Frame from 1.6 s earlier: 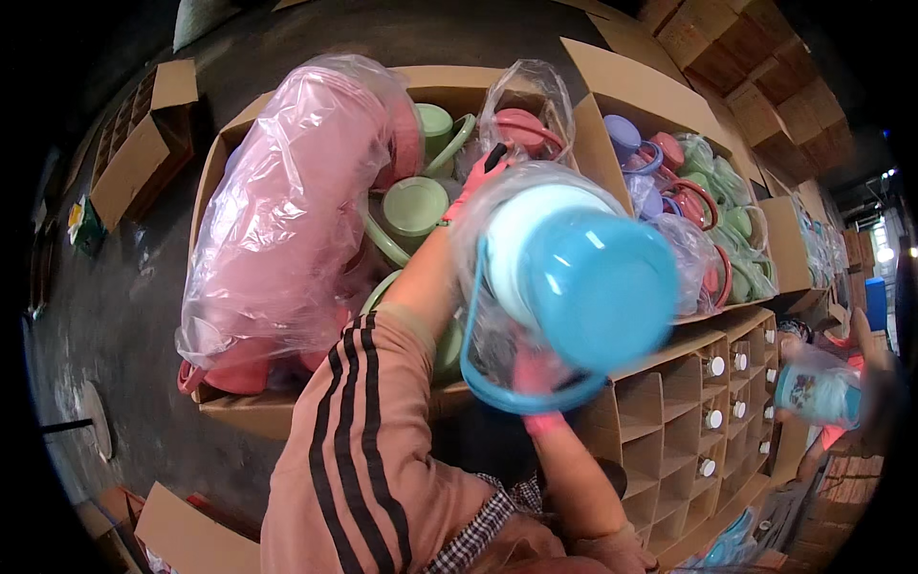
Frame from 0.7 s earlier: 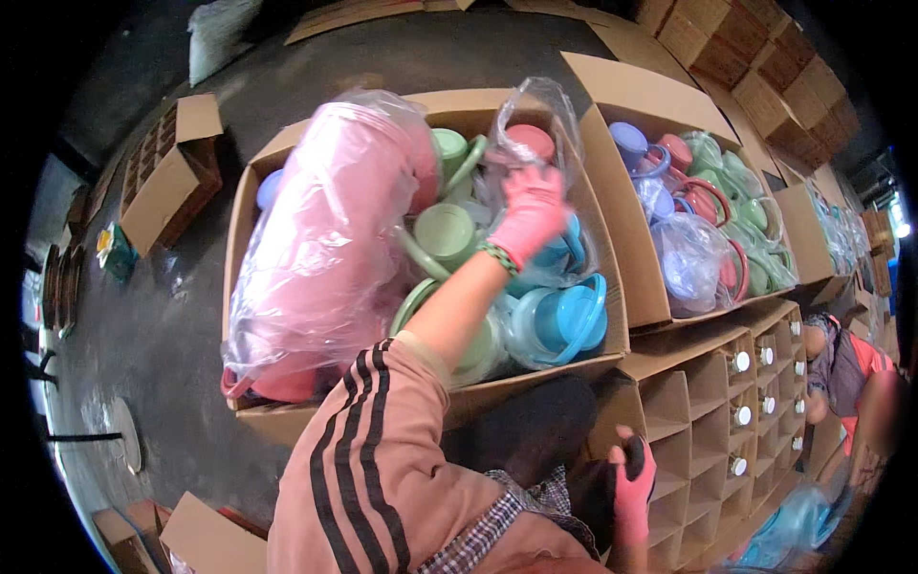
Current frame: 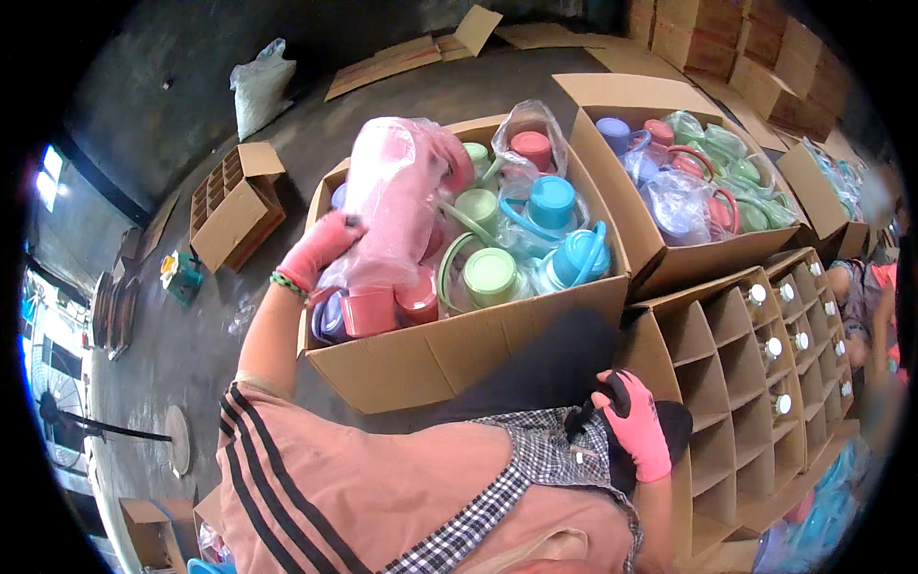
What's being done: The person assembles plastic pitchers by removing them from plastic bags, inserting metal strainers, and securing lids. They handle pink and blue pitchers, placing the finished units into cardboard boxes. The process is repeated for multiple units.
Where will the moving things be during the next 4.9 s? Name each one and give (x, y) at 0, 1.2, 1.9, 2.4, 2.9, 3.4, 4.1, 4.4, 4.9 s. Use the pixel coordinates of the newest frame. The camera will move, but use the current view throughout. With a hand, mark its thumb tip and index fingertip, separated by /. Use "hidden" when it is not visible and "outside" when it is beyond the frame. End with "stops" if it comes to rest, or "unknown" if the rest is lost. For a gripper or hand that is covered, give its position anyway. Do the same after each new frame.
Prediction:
pink pitcher body: (387, 215) (645, 382) (684, 457) (745, 458) (635, 325) (605, 326) (658, 415) (663, 435) (656, 430)
clear plastic bag: (390, 205) (656, 392) (684, 467) (620, 199) (586, 192) stops
round pink lid with black center: (450, 162) hidden hidden (591, 196) hidden hidden (494, 203) stops
left hand: (365, 230)/(358, 227) (577, 502)/(598, 491) (667, 356)/(676, 338) (501, 138)/(516, 143) (511, 224)/(512, 188) (562, 173)/(565, 175) (583, 464)/(618, 415) (610, 459)/(623, 438) (700, 361)/(702, 367)
right hand: (597, 398)/(607, 380) (616, 477)/(624, 463) (747, 560)/(774, 539) outside (693, 561)/(716, 543) (619, 503)/(640, 472) (621, 463)/(619, 458) (606, 462)/(597, 461) (778, 407)/(790, 416)

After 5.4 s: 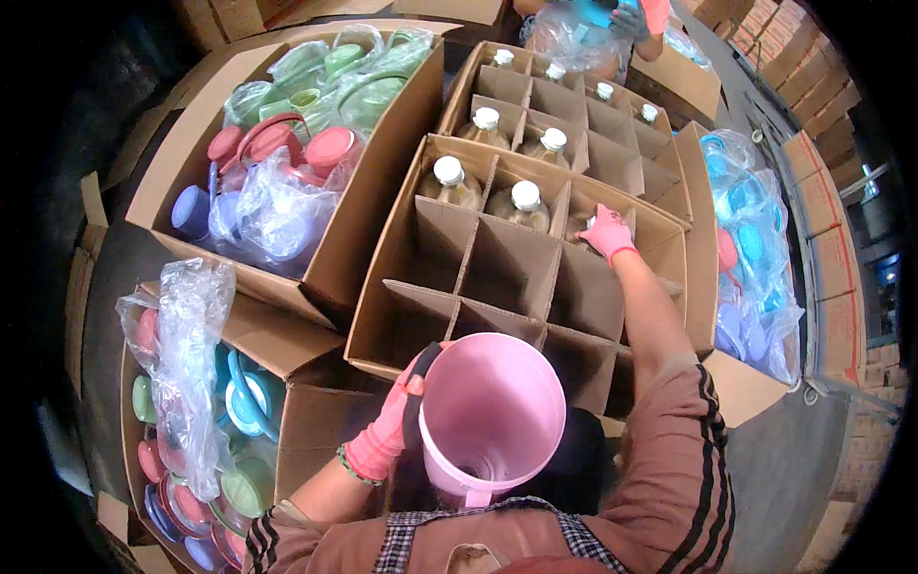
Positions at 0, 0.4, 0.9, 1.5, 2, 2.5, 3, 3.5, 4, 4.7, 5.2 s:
pink pitcher body: (491, 416) (488, 413) (480, 426) (480, 426) (463, 442) (478, 459) stops
clear plastic bag: (189, 366) (189, 366) (189, 366) (189, 366) (175, 408) (350, 503) (545, 488) outside outside (431, 487) (508, 564)
round pink lid with black center: (178, 456) (178, 456) (178, 456) (178, 456) (178, 456) (283, 486) (400, 484) (320, 528) (290, 533) (407, 467) (456, 503)
silver flask liner: (585, 230) (658, 200) (376, 236) (469, 360) (472, 399) stops
left hand: (417, 377)/(448, 346) (401, 370)/(415, 334) (260, 298)/(346, 210) (423, 378)/(426, 318) (258, 346)/(198, 306) outside (340, 481)/(325, 459) unknown
right hand: (577, 234)/(598, 211) (725, 181)/(751, 158) (537, 425)/(564, 339) (519, 410)/(539, 327) (491, 413)/(492, 382) (417, 426)/(391, 403) (599, 452)/(593, 435) (577, 483)/(569, 469) (544, 481)/(549, 454) (550, 487)/(555, 465) (581, 492)/(583, 468)

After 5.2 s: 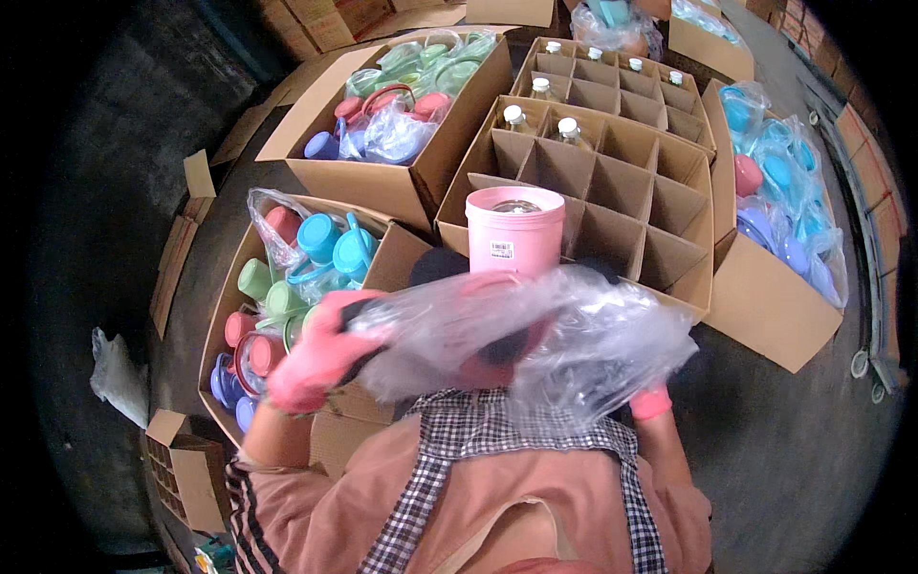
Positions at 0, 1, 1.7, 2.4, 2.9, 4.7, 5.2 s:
clear plastic bag: (524, 342) (323, 351) (451, 296) (422, 335) stops
round pink lid with black center: (495, 337) (482, 377) (532, 380) (565, 356) (473, 224) (436, 296) (448, 282)
left hand: (396, 346)/(391, 313) (54, 287)/(80, 196) (361, 371)/(364, 361) (380, 385)/(396, 392) (378, 250)/(401, 213) (435, 371)/(415, 249) (429, 318)/(428, 205)
right hand: (608, 330)/(610, 310) (495, 342)/(481, 319) (555, 378)/(525, 359) (613, 379)/(609, 348) (533, 233)/(545, 206) (413, 228)/(392, 232) (432, 232)/(406, 252)

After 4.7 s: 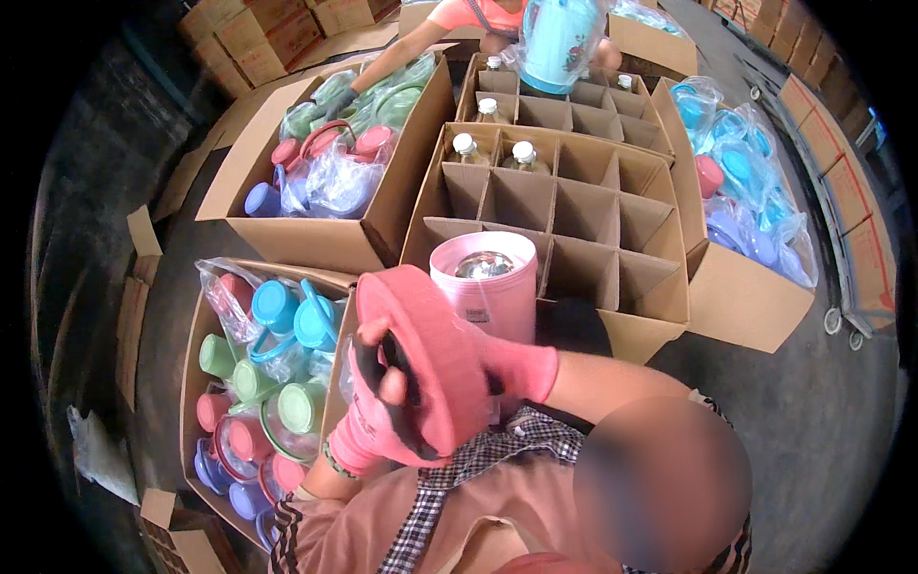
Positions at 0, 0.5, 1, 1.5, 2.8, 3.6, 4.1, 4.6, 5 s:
round pink lid with black center: (420, 359) (438, 332) (465, 246) (462, 252) (461, 213) (456, 211) (462, 217) (464, 226) (462, 227)
left hand: (447, 457)/(406, 342) (434, 412)/(415, 295) (473, 255)/(495, 226) (395, 244)/(412, 229) (397, 202)/(413, 195) (395, 196)/(411, 194) (407, 209)/(413, 205) (433, 303)/(421, 213) (446, 296)/(428, 221)
right hand: (399, 318)/(372, 317) (424, 323)/(395, 343) (530, 185)/(504, 199) (503, 204)/(481, 207) (520, 180)/(502, 184) (515, 175)/(495, 183) (515, 179)/(494, 186) (509, 280)/(505, 201) (509, 288)/(492, 221)

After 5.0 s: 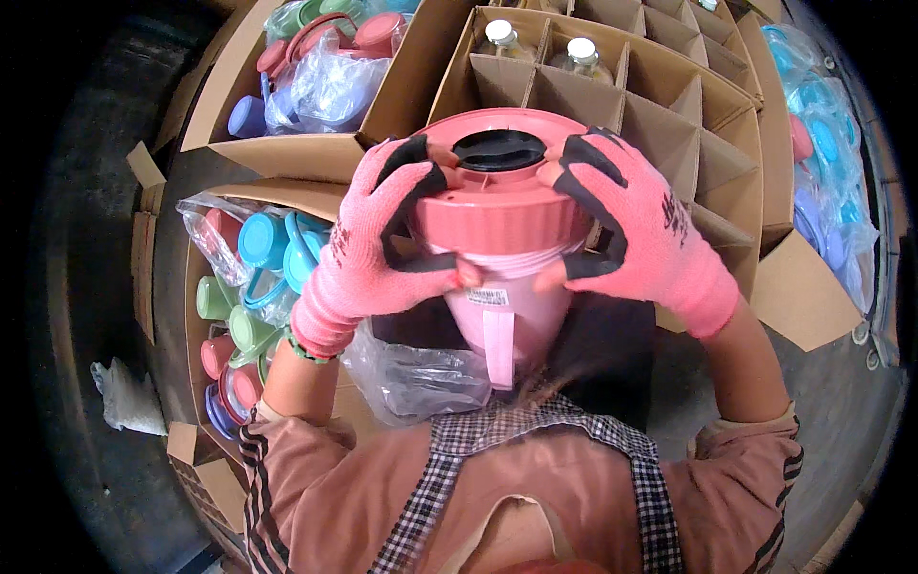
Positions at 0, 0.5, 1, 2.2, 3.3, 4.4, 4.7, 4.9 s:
pink pitcher body: (505, 304) (505, 304) (505, 304) (505, 304) (501, 282) (466, 295) (467, 301) (473, 303)
round pink lid with black center: (499, 172) (489, 171) (488, 178) (493, 162) (503, 163) (457, 185) (475, 179) (480, 175)
left hand: (468, 278)/(441, 164) (432, 260)/(426, 168) (467, 276)/(437, 178) (446, 238)/(419, 146) (442, 216)/(447, 130) (416, 147)/(432, 151) (444, 232)/(431, 148) (461, 230)/(434, 151)
right hand: (562, 268)/(551, 168) (538, 262)/(549, 178) (542, 263)/(553, 183) (571, 217)/(573, 145) (546, 242)/(564, 152) (478, 278)/(482, 191) (461, 250)/(460, 180) (478, 241)/(472, 186)

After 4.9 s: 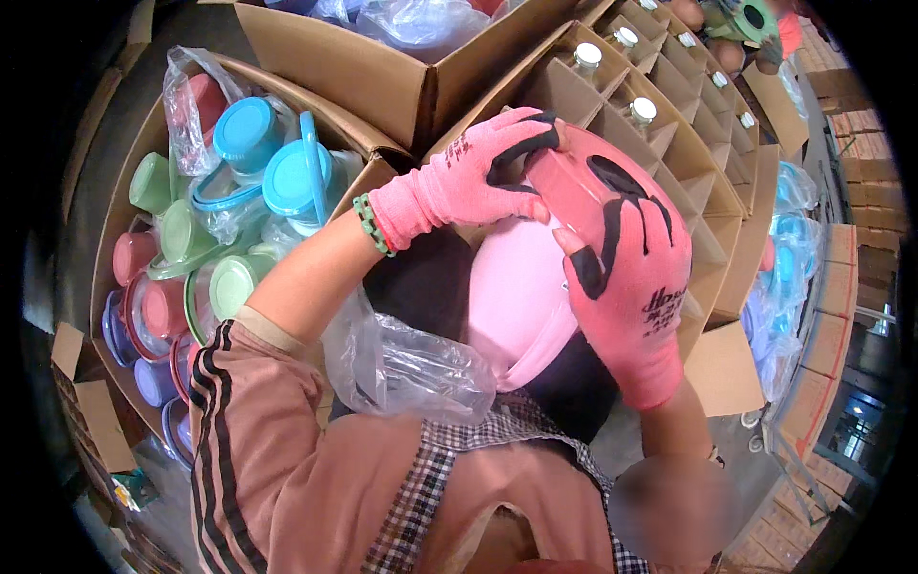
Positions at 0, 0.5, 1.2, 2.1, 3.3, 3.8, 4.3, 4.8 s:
pink pitcher body: (524, 294) (534, 278) (538, 337) (537, 345) (576, 308) (584, 298) (548, 309) (548, 309)
clear plastic bag: (402, 362) (402, 362) (402, 362) (402, 362) (402, 362) (402, 362) (402, 362) (395, 293)
round pink lid with black center: (602, 187) (588, 181) (593, 253) (616, 273) (666, 246) (675, 220) (585, 265) (585, 265)
left hand: (540, 221)/(553, 136) (546, 98)/(560, 109) (537, 198)/(549, 150) (564, 251)/(566, 189) (323, 424)/(339, 411) (304, 395)/(302, 385) (327, 366)/(339, 330) (326, 338)/(335, 321)
right hand: (572, 242)/(610, 197) (692, 202)/(645, 176) (679, 256)/(699, 219) (620, 235)/(630, 260) (707, 250)/(683, 213) (676, 185)/(673, 186) (665, 313)/(689, 232) (550, 425)/(556, 415)

